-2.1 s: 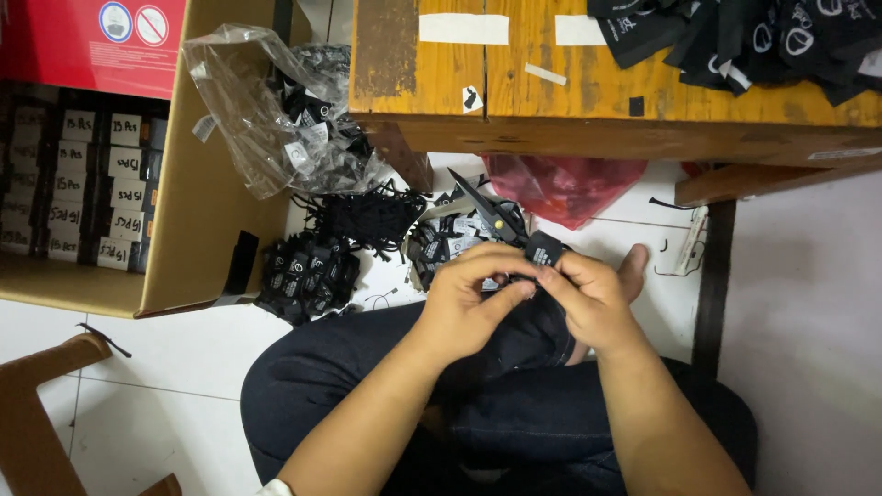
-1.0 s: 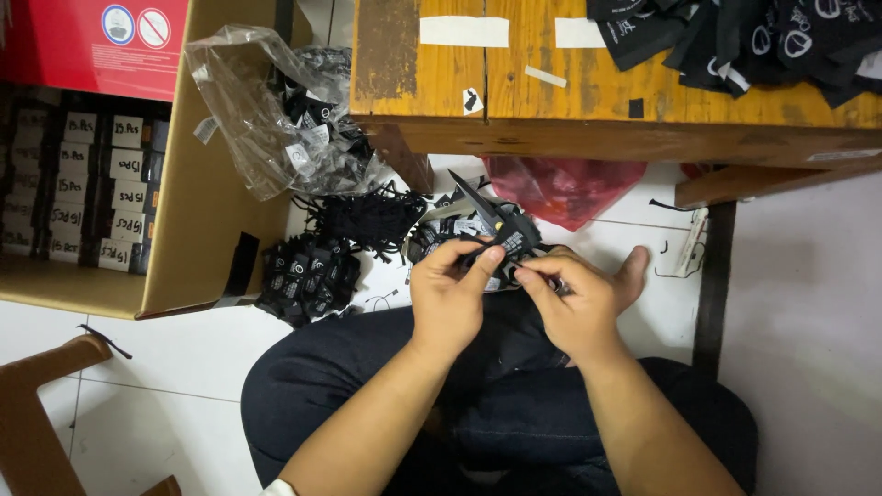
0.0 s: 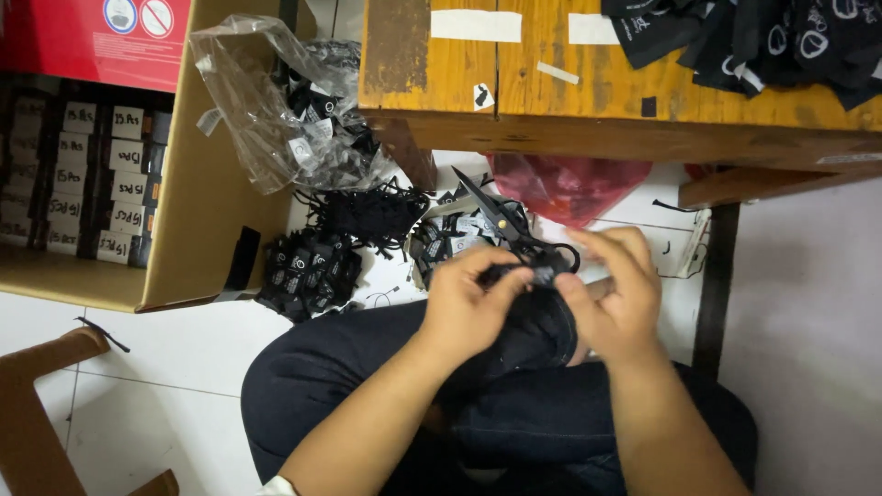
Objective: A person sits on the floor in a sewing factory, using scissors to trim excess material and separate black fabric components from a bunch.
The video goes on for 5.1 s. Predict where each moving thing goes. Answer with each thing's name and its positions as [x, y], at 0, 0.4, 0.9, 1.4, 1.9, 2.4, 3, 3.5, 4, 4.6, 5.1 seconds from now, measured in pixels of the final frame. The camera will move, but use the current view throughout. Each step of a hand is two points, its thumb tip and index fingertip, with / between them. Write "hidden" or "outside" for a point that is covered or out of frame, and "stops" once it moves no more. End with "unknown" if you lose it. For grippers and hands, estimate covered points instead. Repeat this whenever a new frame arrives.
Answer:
bundle of black printed labels: [531, 276] [542, 297] [542, 301] [542, 303] [543, 304] [540, 293] [534, 290] [538, 279] [532, 272] [543, 278] [554, 277]
left hand: [536, 276]/[524, 268] [550, 298]/[545, 288] [556, 319]/[559, 288] [557, 322]/[564, 290] [557, 323]/[565, 289] [551, 311]/[553, 279] [530, 309]/[555, 272] [545, 307]/[546, 294] [541, 301]/[552, 290] [543, 291]/[540, 285] [534, 275]/[536, 269]
right hand: [542, 275]/[556, 244] [547, 267]/[545, 267] [558, 250]/[550, 259] [559, 249]/[548, 258] [566, 244]/[554, 256] [540, 302]/[555, 227] [532, 296]/[560, 228] [528, 285]/[551, 221] [537, 278]/[553, 221] [523, 283]/[546, 228] [527, 275]/[547, 237]

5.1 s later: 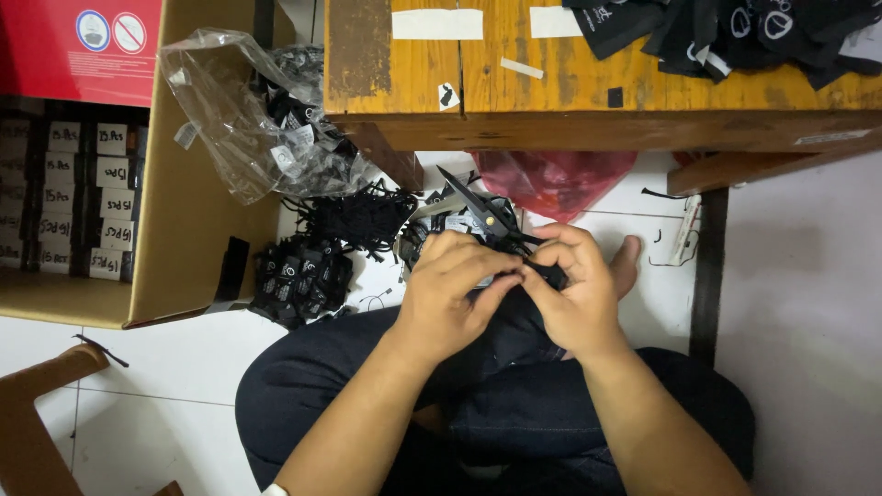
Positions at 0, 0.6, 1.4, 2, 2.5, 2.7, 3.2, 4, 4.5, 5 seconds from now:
bundle of black printed labels: [542, 274] [549, 279] [554, 281] [550, 283] [536, 270] [531, 265] [520, 254] [544, 248] [542, 246] [521, 269]
left hand: [519, 273]/[521, 267] [524, 272]/[516, 275] [515, 271]/[520, 270] [506, 272]/[511, 271] [503, 276]/[509, 279] [503, 275]/[508, 276] [510, 270]/[509, 269] [527, 290]/[525, 290] [524, 288]/[522, 289] [514, 275]/[512, 247]
right hand: [518, 273]/[535, 234] [527, 273]/[546, 254] [529, 269]/[545, 263] [525, 254]/[534, 271] [510, 261]/[502, 267] [508, 264]/[504, 272] [534, 250]/[538, 248] [567, 235]/[568, 234] [559, 229]/[559, 226] [530, 253]/[530, 249]

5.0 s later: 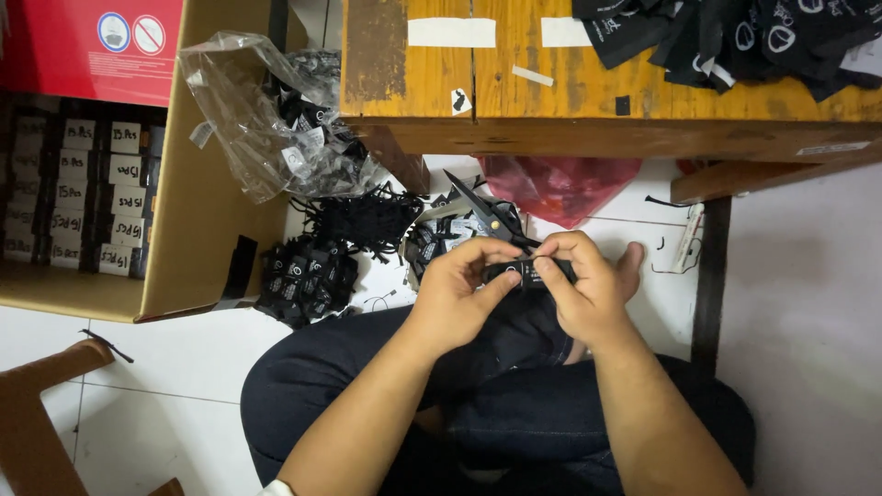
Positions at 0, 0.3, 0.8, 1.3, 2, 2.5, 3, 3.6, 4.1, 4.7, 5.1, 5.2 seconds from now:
bundle of black printed labels: [526, 273] [523, 275] [521, 266] [515, 276] [515, 276] [516, 271] [462, 232] hidden hidden hidden hidden hidden
left hand: [520, 279]/[519, 251] [517, 286]/[520, 267] [514, 275]/[508, 260] [510, 267]/[502, 264] [521, 302]/[524, 280] [521, 297]/[520, 256] [471, 263]/[466, 220] [285, 264]/[286, 259] [359, 236]/[374, 221] [376, 211]/[376, 211] [457, 253]/[467, 248] [458, 253]/[466, 247]
right hand: [536, 257]/[536, 253] [535, 267]/[536, 256] [526, 272]/[542, 230] [536, 269]/[552, 227] [533, 265]/[547, 225] [579, 403]/[594, 381] unknown

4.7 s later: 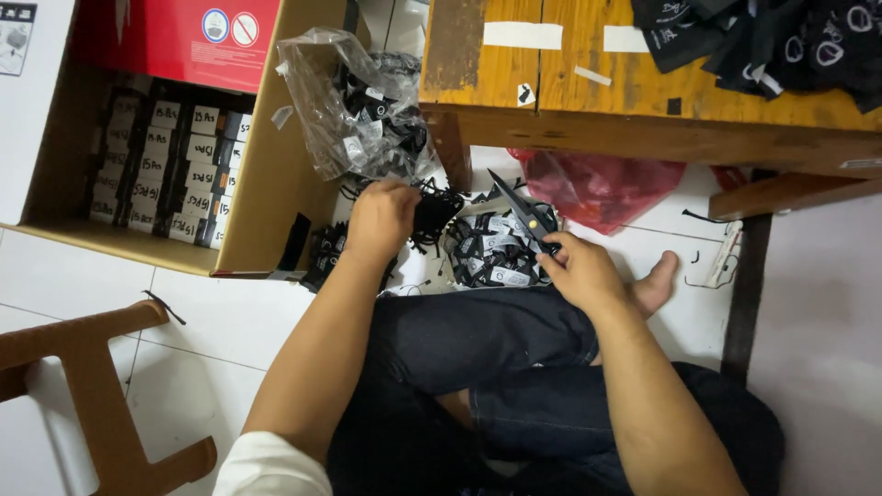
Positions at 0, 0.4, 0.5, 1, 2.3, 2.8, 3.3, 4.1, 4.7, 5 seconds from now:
short black string: hidden [506, 255] [511, 249] [470, 217] [451, 200] [453, 203] [453, 202] hidden hidden hidden
left hand: [419, 198]/[419, 198] [495, 236]/[504, 232] [494, 237]/[502, 232] [465, 205]/[465, 214] [456, 202]/[445, 199] [447, 198]/[444, 193] [446, 198]/[446, 193] [469, 260]/[468, 253] [461, 253]/[459, 251] [457, 259]/[457, 259]
right hand: [544, 263]/[547, 244] [509, 300]/[512, 253] [512, 290]/[514, 269] [523, 276]/[520, 271] [532, 267]/[533, 267] [539, 256]/[536, 265] [546, 254]/[548, 261] [579, 243]/[575, 245] [586, 240]/[580, 249] [578, 248]/[575, 247]

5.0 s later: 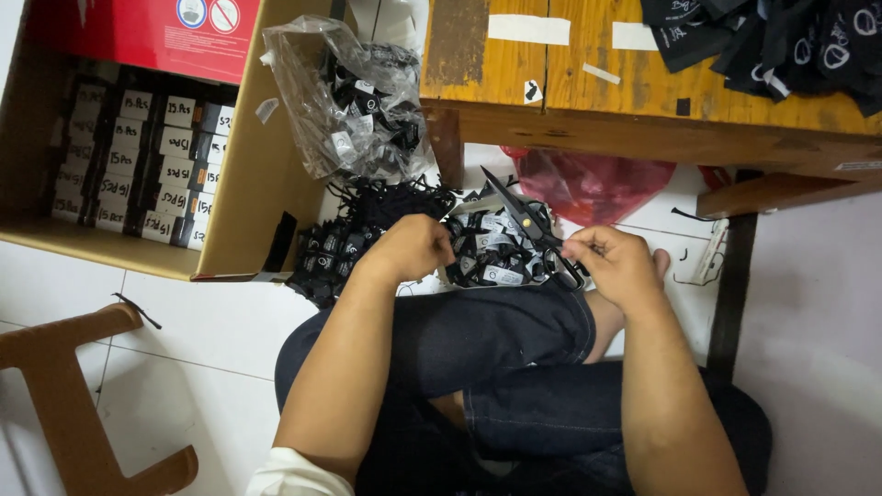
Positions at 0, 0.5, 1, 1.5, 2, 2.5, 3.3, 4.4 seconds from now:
small stack of black printed labels: hidden hidden hidden hidden [506, 229] [521, 254] [523, 237] [519, 240]
left hand: [447, 260]/[447, 260] [444, 256]/[445, 258] [423, 235]/[423, 236] [482, 255]/[488, 228] [492, 236]/[494, 230] [515, 280]/[510, 264] [518, 250]/[516, 224] [516, 242]/[511, 212]
right hand: [570, 248]/[567, 247] [574, 242]/[568, 246] [504, 273]/[503, 264] [501, 282]/[504, 276] [513, 261]/[525, 228] [534, 241]/[532, 243] [521, 259]/[532, 228] [518, 264]/[527, 230]

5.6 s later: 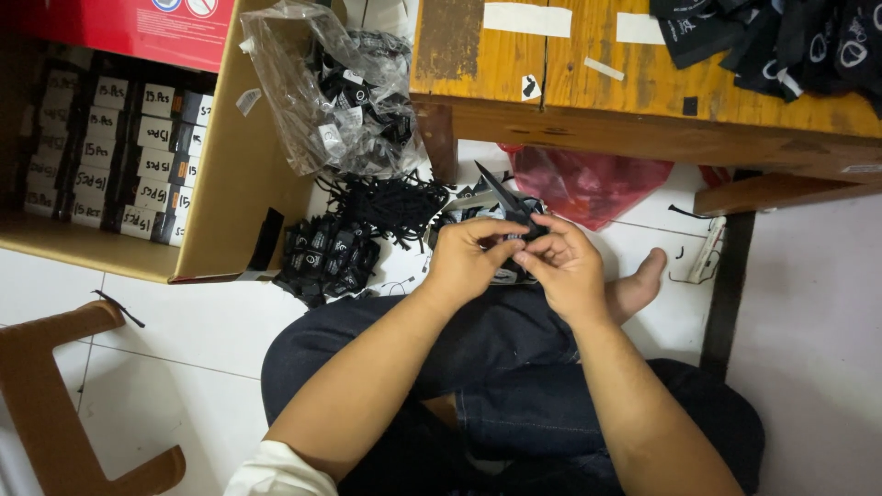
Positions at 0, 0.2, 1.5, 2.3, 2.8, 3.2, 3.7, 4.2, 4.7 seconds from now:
small stack of black printed labels: [521, 237] [523, 235] [474, 200] [474, 203] [478, 207] [503, 226] [546, 208] [544, 208] [529, 211]
left hand: [521, 248]/[524, 232] [517, 242]/[517, 228] [484, 210]/[482, 189] [484, 213]/[487, 190] [481, 222]/[485, 200] [499, 248]/[499, 217] [486, 257]/[490, 217] [503, 233]/[492, 233] [489, 234]/[497, 210]
right hand: [517, 257]/[536, 216] [517, 253]/[533, 215] [493, 275]/[489, 250] [484, 266]/[482, 243] [502, 244]/[509, 226] [520, 233]/[531, 214] [545, 223]/[560, 205] [537, 228]/[560, 199] [523, 234]/[538, 207]

